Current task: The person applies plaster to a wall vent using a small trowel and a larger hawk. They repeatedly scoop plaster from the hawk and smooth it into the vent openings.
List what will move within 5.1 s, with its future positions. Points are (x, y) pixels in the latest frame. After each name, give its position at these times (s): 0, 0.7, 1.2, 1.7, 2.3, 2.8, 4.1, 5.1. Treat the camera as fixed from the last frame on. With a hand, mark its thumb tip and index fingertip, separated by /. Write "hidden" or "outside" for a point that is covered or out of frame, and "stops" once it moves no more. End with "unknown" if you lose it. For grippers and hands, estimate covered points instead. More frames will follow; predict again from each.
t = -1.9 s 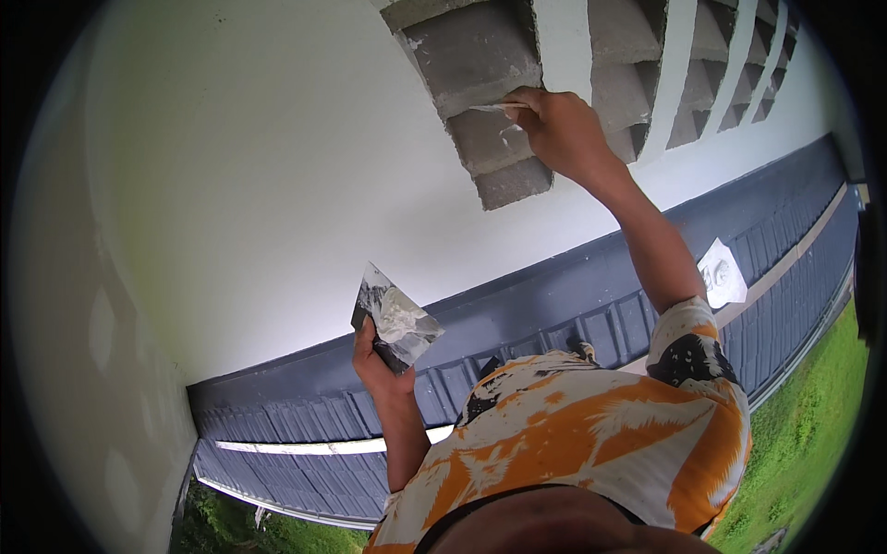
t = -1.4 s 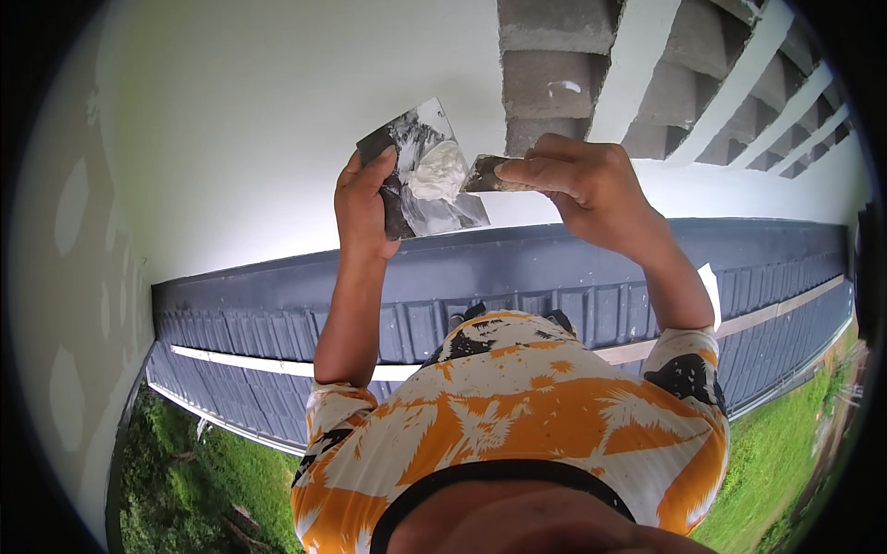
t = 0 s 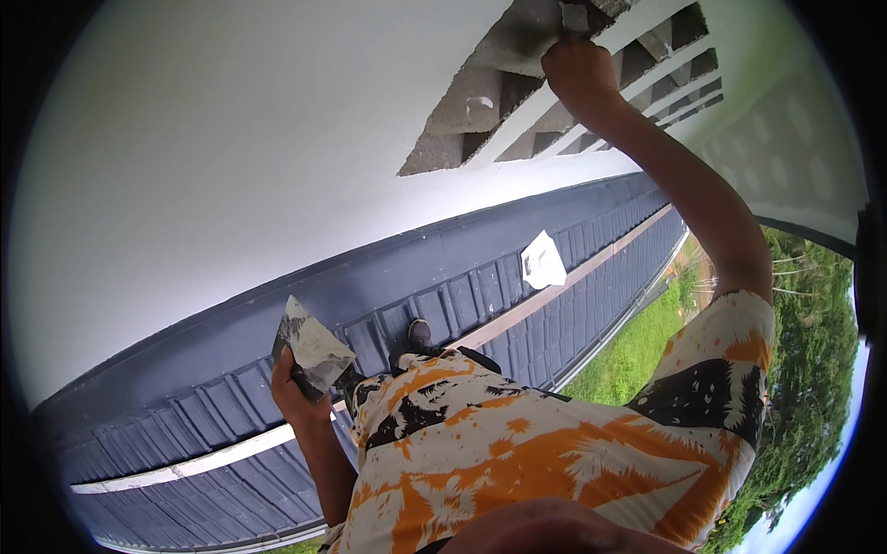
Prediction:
wide metal plaster hawk: (310, 349) (293, 340) (295, 346) (299, 346) (298, 351) (294, 346) (281, 348) (275, 343)
small wooden-handled trowel: (574, 25) (572, 10) (561, 9) (556, 10) (561, 3) (568, 34) (568, 57) (575, 69)
left hand: (283, 349)/(292, 334) (268, 339)/(276, 327) (270, 346)/(277, 333) (276, 349)/(282, 335) (274, 354)/(278, 342) (271, 351)/(276, 339) (259, 349)/(264, 338) (252, 347)/(258, 335)
right hand: (563, 59)/(567, 58) (550, 40)/(555, 43) (553, 36)/(556, 40) (555, 43)/(560, 46) (560, 26)/(564, 29) (565, 58)/(570, 43) (570, 75)/(573, 65) (576, 85)/(578, 71)

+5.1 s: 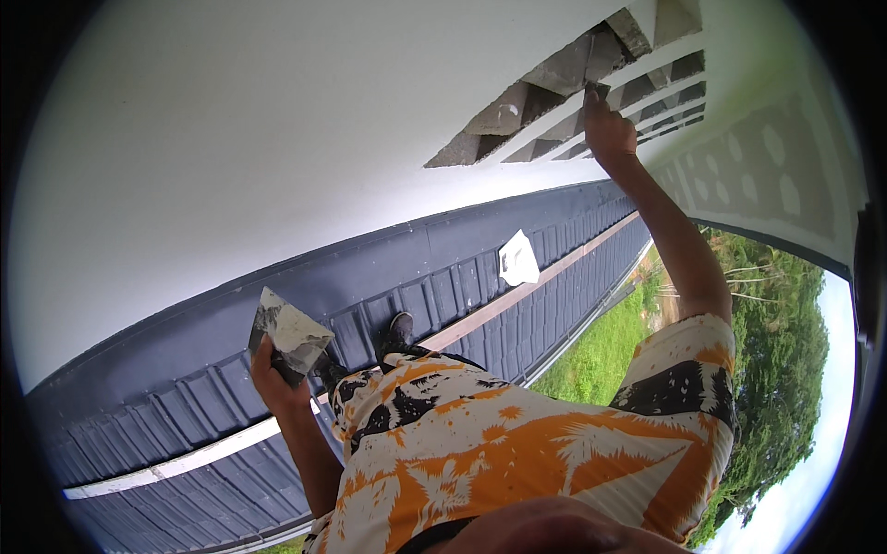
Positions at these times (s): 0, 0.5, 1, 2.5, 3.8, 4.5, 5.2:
wide metal plaster hawk: (288, 335) (292, 337) (290, 337) (293, 335) (401, 261) (379, 248) (428, 253)
small wooden-handled trowel: (595, 94) (588, 94) (607, 76) (605, 55) (459, 294) (503, 259) (499, 278)
left hand: (264, 339)/(269, 327) (267, 340)/(271, 329) (266, 341)/(270, 329) (266, 337)/(272, 322) (379, 246)/(377, 220) (348, 235)/(351, 210) (404, 272)/(400, 255)
right hand: (594, 108)/(597, 96) (585, 100)/(588, 99) (608, 97)/(609, 76) (606, 65)/(606, 52) (485, 311)/(470, 292) (502, 282)/(498, 258) (517, 290)/(497, 292)

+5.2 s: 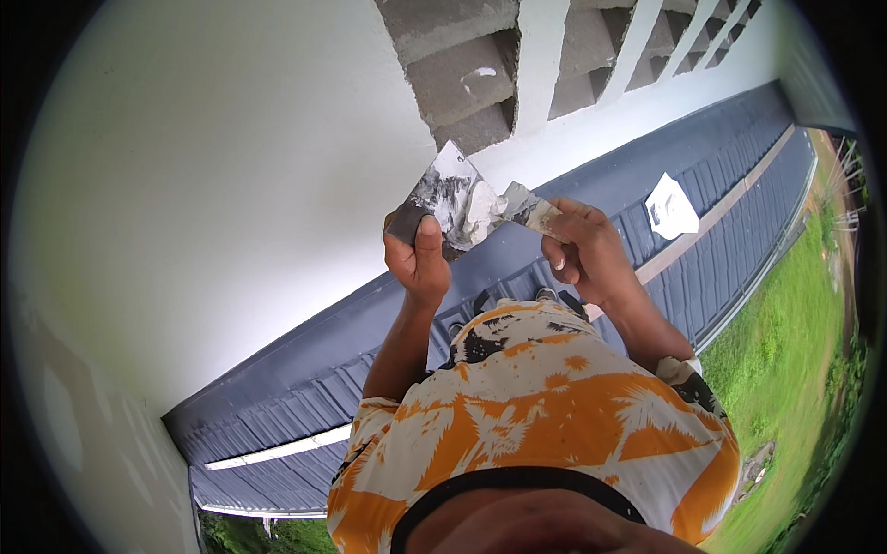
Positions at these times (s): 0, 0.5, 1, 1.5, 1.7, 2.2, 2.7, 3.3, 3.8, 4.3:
wide metal plaster hawk: (446, 202) (472, 212) (430, 255) (431, 299) (431, 298) (433, 304) (430, 308) (432, 306) (430, 306) (426, 302)
small wooden-handled trowel: (532, 211) (533, 207) (579, 24) outside outside outside outside outside outside outside
left hand: (425, 222)/(423, 210) (465, 228)/(465, 209) (411, 261)/(410, 251) (417, 305)/(415, 296) (414, 302)/(413, 295) (418, 309)/(419, 305) (415, 313)/(416, 308) (418, 311)/(418, 306) (414, 309)/(415, 304) (411, 308)/(412, 303)
right hand: (555, 219)/(537, 225) (560, 211)/(555, 215) (599, 50)/(590, 19) outside outside outside outside outside outside outside

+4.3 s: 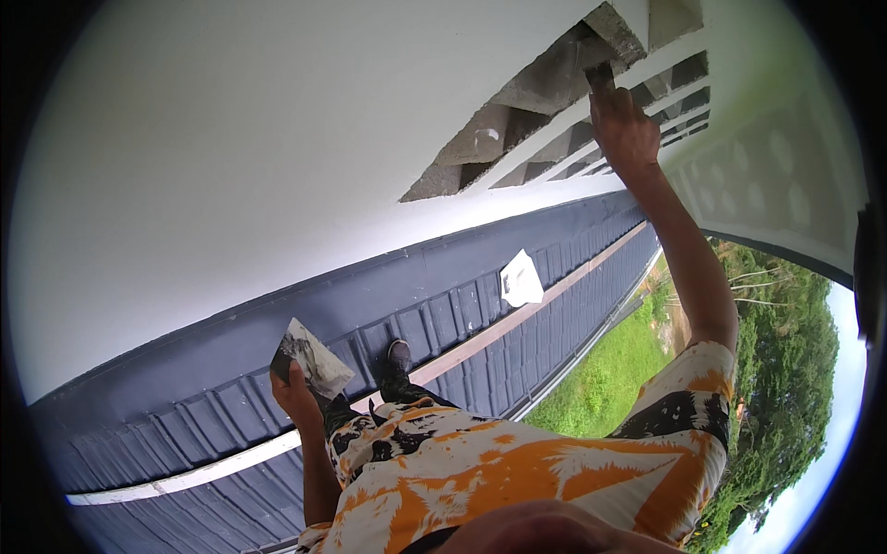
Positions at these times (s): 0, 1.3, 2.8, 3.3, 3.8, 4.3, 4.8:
wide metal plaster hawk: (309, 360) (301, 364) (302, 392) (300, 371) (314, 363) (300, 372) (313, 367)
small wooden-handled trowel: (601, 80) (593, 68) (647, 127) (692, 74) (625, 67) (624, 103) (648, 79)
left hand: (291, 364)/(292, 358) (282, 367)/(279, 356) (281, 399)/(273, 387) (277, 378)/(267, 362) (290, 367)/(281, 351) (280, 379)/(272, 365) (290, 374)/(280, 356)
right hand: (603, 101)/(602, 84) (605, 102)/(601, 81) (649, 148)/(658, 122) (705, 96)/(704, 91) (626, 73)/(627, 77) (641, 108)/(639, 105) (666, 86)/(663, 80)

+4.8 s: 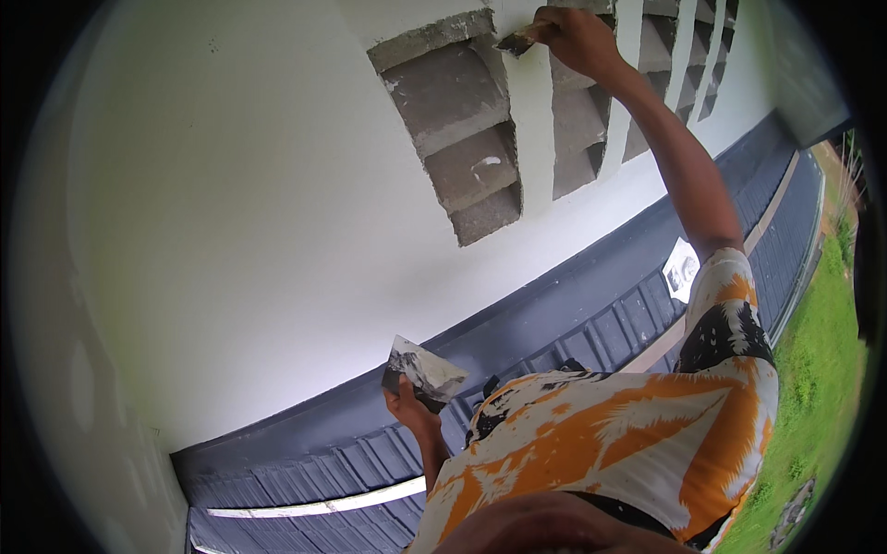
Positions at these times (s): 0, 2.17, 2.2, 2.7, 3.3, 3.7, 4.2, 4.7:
small wooden-handled trowel: (524, 39) (523, 69) (521, 68) (522, 57) (549, 41) (546, 29) (530, 57) (529, 27)
right hand: (537, 28)/(538, 24) (527, 75)/(533, 76) (525, 73)/(531, 74) (523, 63)/(536, 64) (567, 42)/(564, 38) (560, 26)/(558, 24) (548, 44)/(546, 41) (539, 19)/(541, 14)

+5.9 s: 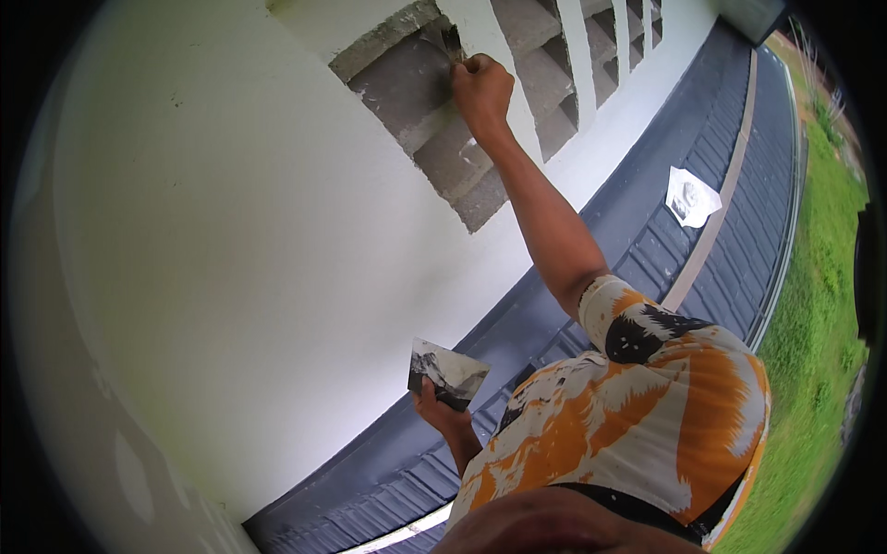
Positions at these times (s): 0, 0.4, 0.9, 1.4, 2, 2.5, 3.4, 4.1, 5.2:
wide metal plaster hawk: (445, 373) (449, 370) (452, 321) (422, 330) (463, 395) (449, 397) (448, 396) (456, 388) (461, 371)
small wooden-handled trowel: (455, 47) (474, 103) (453, 237) (496, 203) (429, 50) (443, 62) (485, 103) (501, 63) (475, 34)
left hand: (426, 380)/(420, 369) (432, 378)/(424, 365) (437, 326)/(439, 315) (408, 341)/(410, 328) (447, 404)/(450, 390) (434, 407)/(436, 393) (431, 402)/(434, 389) (439, 397)/(441, 382) (442, 384)/(444, 367)
right hand: (458, 66)/(464, 70) (482, 119)/(490, 118) (486, 231)/(479, 228) (514, 214)/(503, 205) (451, 59)/(441, 53) (464, 89)/(463, 87) (503, 129)/(494, 112) (513, 66)/(514, 71) (488, 43)/(490, 48)

